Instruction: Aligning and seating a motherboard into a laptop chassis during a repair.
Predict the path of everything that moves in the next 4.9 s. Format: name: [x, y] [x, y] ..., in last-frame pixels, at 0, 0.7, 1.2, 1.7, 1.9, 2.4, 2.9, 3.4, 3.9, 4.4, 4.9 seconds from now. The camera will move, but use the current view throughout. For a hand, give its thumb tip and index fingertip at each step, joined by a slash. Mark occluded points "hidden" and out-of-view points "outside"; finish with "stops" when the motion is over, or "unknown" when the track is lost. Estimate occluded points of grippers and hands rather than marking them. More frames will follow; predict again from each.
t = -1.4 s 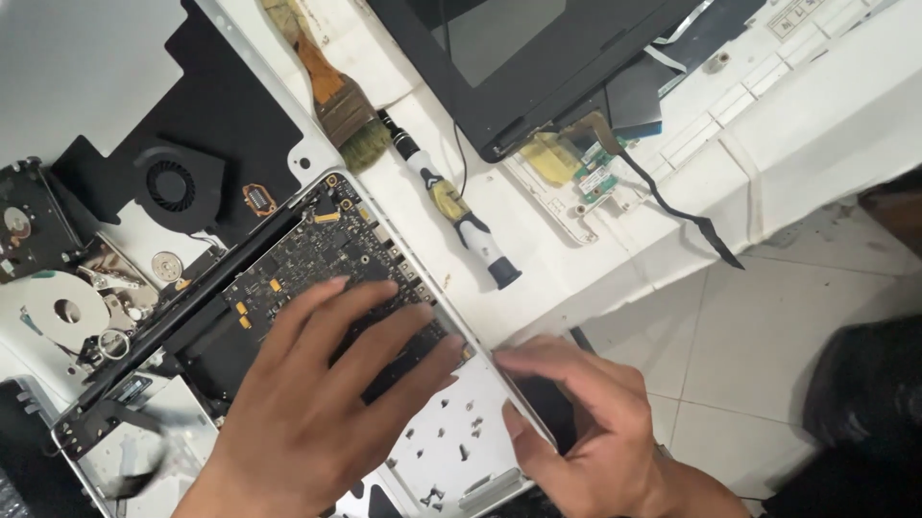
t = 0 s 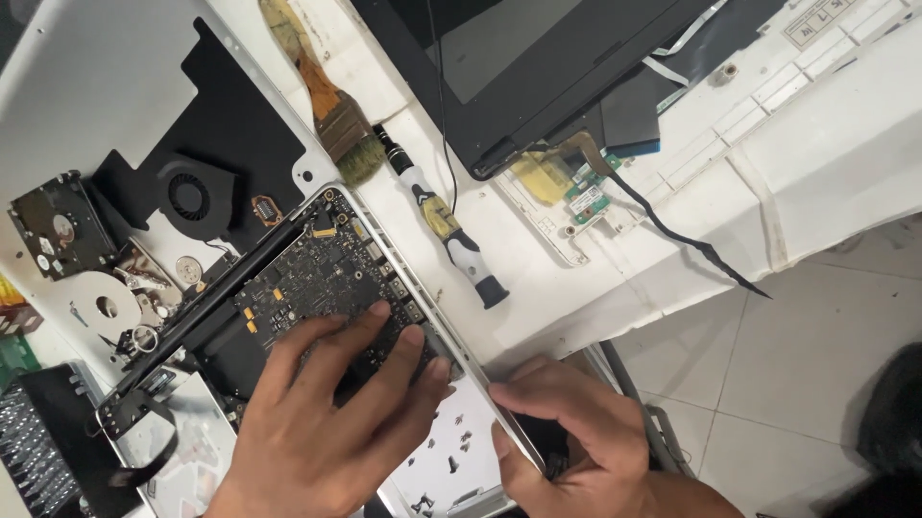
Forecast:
black laptop motherboard: [343, 307] [333, 313] [335, 310] [344, 322] [350, 313] [324, 323] [317, 325] [302, 337] stops
left hand: [438, 402]/[444, 375] [442, 396]/[438, 377] [392, 400]/[436, 368] [332, 440]/[261, 344] [312, 421]/[270, 356] [298, 426]/[267, 328] [307, 412]/[269, 344] [311, 412]/[271, 350] [302, 423]/[258, 340] [304, 421]/[254, 344] [304, 417]/[261, 339]
right hand: [498, 420]/[499, 388] [490, 424]/[491, 395] [493, 425]/[493, 400] [493, 431]/[490, 404] [496, 434]/[486, 396] [493, 425]/[482, 384] [475, 452]/[430, 403] [480, 440]/[422, 405] [487, 444]/[419, 406] [494, 444]/[425, 405] [495, 438]/[423, 403]

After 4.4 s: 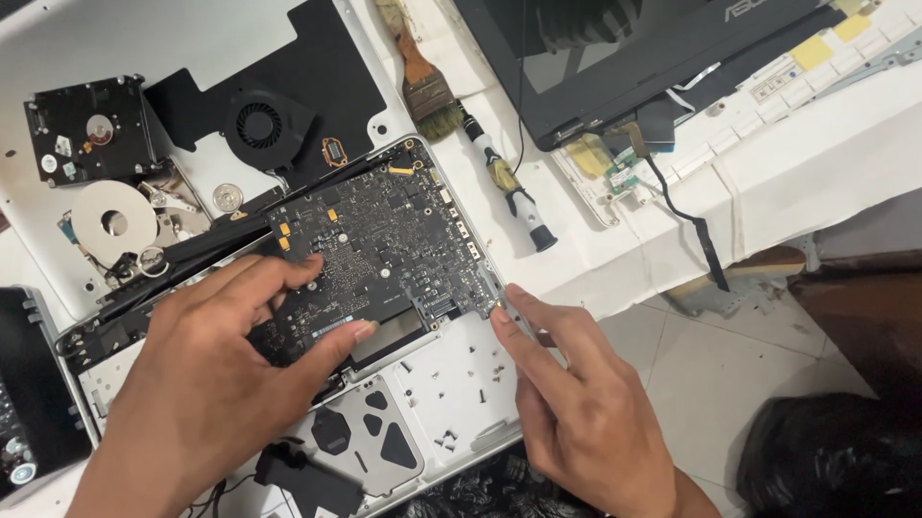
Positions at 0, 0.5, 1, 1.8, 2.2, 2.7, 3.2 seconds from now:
right hand: [534, 366]/[496, 315] [534, 362]/[497, 311] [532, 364]/[496, 311] [525, 363]/[493, 311] [525, 363]/[491, 315] [525, 362]/[492, 316] [499, 366]/[480, 328]

